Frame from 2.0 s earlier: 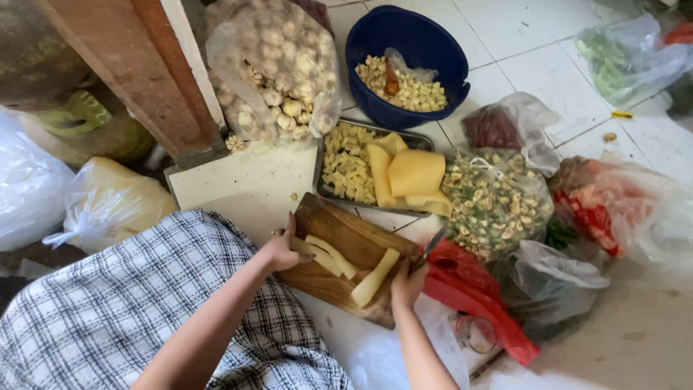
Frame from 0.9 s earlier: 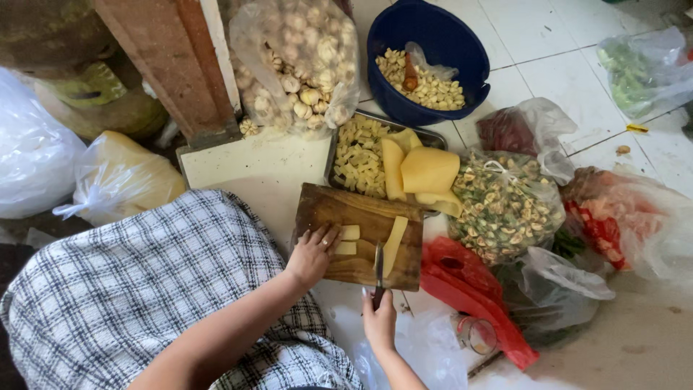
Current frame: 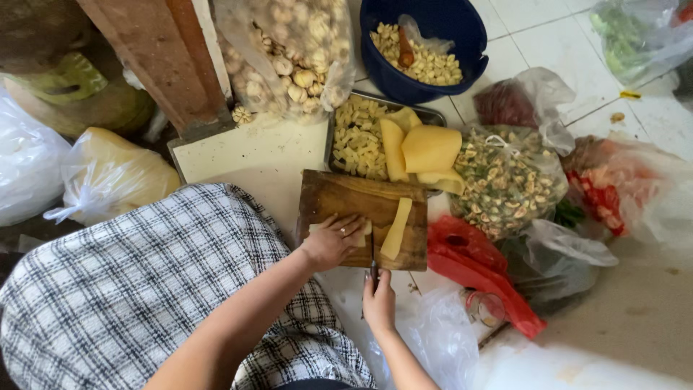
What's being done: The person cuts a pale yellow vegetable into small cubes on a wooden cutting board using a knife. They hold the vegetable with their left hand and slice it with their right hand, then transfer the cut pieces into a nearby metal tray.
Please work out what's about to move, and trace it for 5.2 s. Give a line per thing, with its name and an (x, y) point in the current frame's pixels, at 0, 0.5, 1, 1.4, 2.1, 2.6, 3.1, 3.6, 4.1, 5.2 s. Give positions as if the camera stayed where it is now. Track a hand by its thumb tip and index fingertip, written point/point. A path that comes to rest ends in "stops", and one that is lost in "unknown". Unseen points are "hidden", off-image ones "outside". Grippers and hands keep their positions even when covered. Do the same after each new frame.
small dark-handled knife: (374, 261) (363, 257) (364, 256) (366, 252) (363, 252) (366, 255) (366, 249) (359, 248) (361, 251) (356, 249)
pale yellow vegetable strip: (340, 227) (324, 229) (324, 232) (326, 231) (326, 231) (328, 232) (326, 231) stops
left hand: (355, 251)/(365, 223) (344, 249)/(366, 228) (353, 252)/(360, 224) (344, 248)/(359, 218) (344, 248)/(359, 221) (351, 247)/(359, 219) (351, 249)/(353, 229) (340, 249)/(354, 226) (341, 248)/(357, 224) (341, 249)/(348, 237)
right hand: (368, 277)/(376, 272) (358, 275)/(367, 269) (360, 276)/(367, 271) (364, 271)/(369, 268) (359, 270)/(365, 276) (362, 274)/(369, 278) (362, 269)/(367, 274) (355, 268)/(360, 274) stops

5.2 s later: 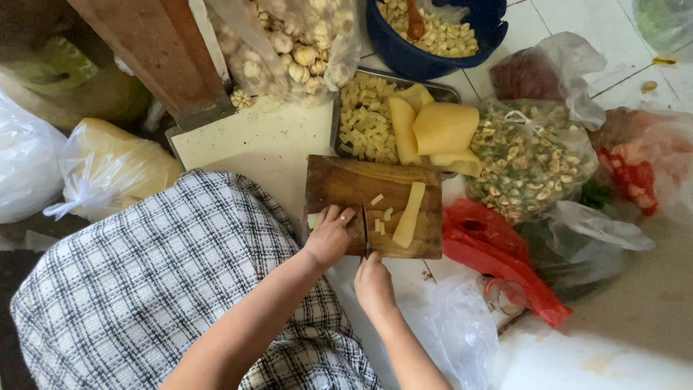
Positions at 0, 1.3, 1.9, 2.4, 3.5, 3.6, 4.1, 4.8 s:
left hand: (351, 237)/(358, 224) (346, 239)/(361, 211) (350, 234)/(351, 229) (345, 237)/(356, 214) (341, 234)/(345, 227) (345, 235)/(347, 229) (339, 238)/(347, 230) (336, 236)/(348, 211)

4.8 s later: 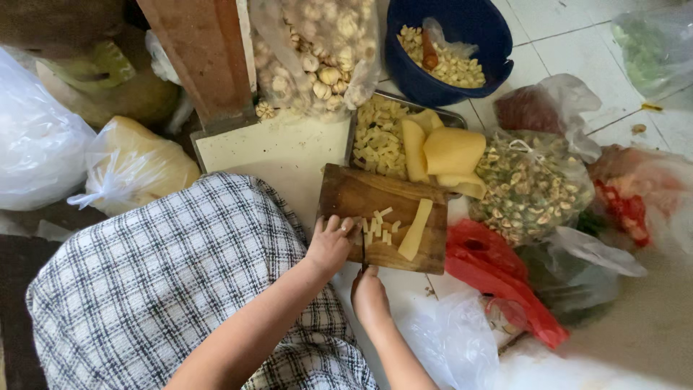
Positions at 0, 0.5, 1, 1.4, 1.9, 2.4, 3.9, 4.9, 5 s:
left hand: (342, 248)/(355, 224) (346, 242)/(353, 223) (342, 244)/(347, 239) (340, 246)/(348, 236) (342, 247)/(345, 239) (341, 241)/(347, 232) (334, 242)/(349, 216) (344, 243)/(352, 233) (342, 242)/(358, 224)

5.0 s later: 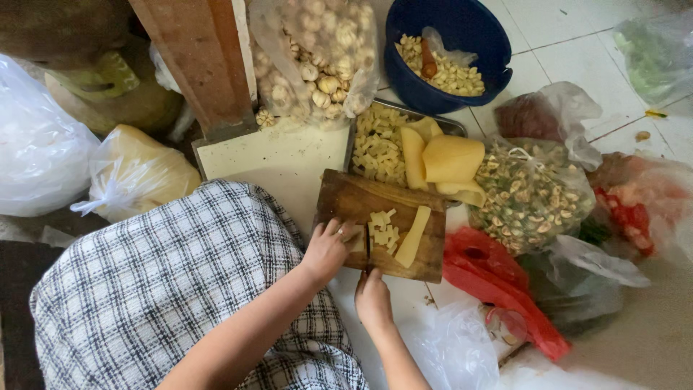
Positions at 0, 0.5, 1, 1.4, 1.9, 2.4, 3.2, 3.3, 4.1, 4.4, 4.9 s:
small dark-handled knife: (368, 252) (378, 253) (375, 265) (372, 268) (371, 259) (371, 264) (368, 260) (368, 257) (365, 267) stops
left hand: (341, 249)/(357, 232) (352, 248)/(364, 238) (344, 256)/(362, 244) (345, 258)/(364, 245) (343, 259)/(360, 248) (343, 253)/(359, 246) (338, 257)/(363, 248) (336, 258)/(360, 245) (339, 256)/(355, 248) (341, 254)/(358, 249) (341, 254)/(355, 233)
right hand: (363, 273)/(369, 278) (374, 275)/(381, 277) (372, 289)/(379, 292) (368, 292)/(376, 295) (370, 283)/(377, 285) (368, 290)/(376, 293) (369, 287)/(376, 285) (368, 282)/(375, 282) (364, 294)/(375, 292) (368, 290)/(374, 293) (362, 292)/(371, 293)

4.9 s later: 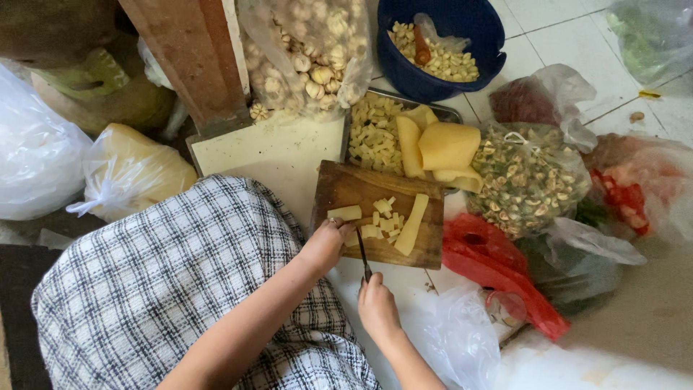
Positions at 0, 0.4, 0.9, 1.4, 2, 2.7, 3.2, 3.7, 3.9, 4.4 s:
left hand: (341, 245)/(354, 224) (343, 249)/(355, 220) (342, 249)/(353, 221) (339, 246)/(352, 218) (349, 249)/(350, 228) (347, 249)/(347, 232) (346, 250)/(346, 231) (346, 253)/(352, 230) (348, 250)/(347, 236) (346, 250)/(347, 236)

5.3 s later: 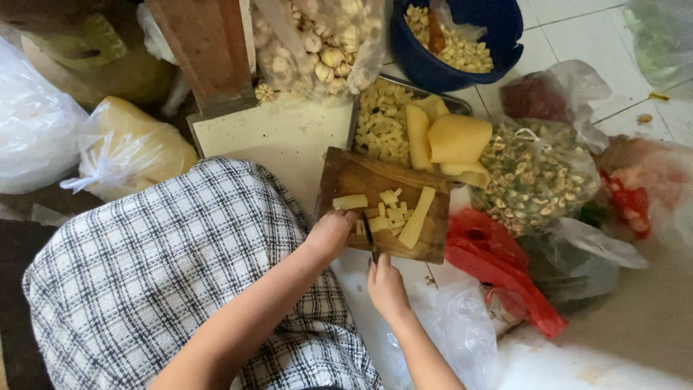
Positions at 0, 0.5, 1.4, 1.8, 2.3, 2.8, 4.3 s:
pale yellow vegetable strip: (350, 202) (353, 202) (346, 220) stops
left hand: (345, 230)/(351, 219) (347, 218)/(358, 194) (337, 231)/(350, 223) (330, 234)/(350, 222) (337, 234)/(349, 226) stops
right hand: (372, 263)/(379, 263) (365, 271)/(373, 270) (360, 265)/(368, 267) (360, 270)/(369, 271) (364, 257)/(377, 250) (360, 268)/(371, 267) (363, 266)/(375, 264)

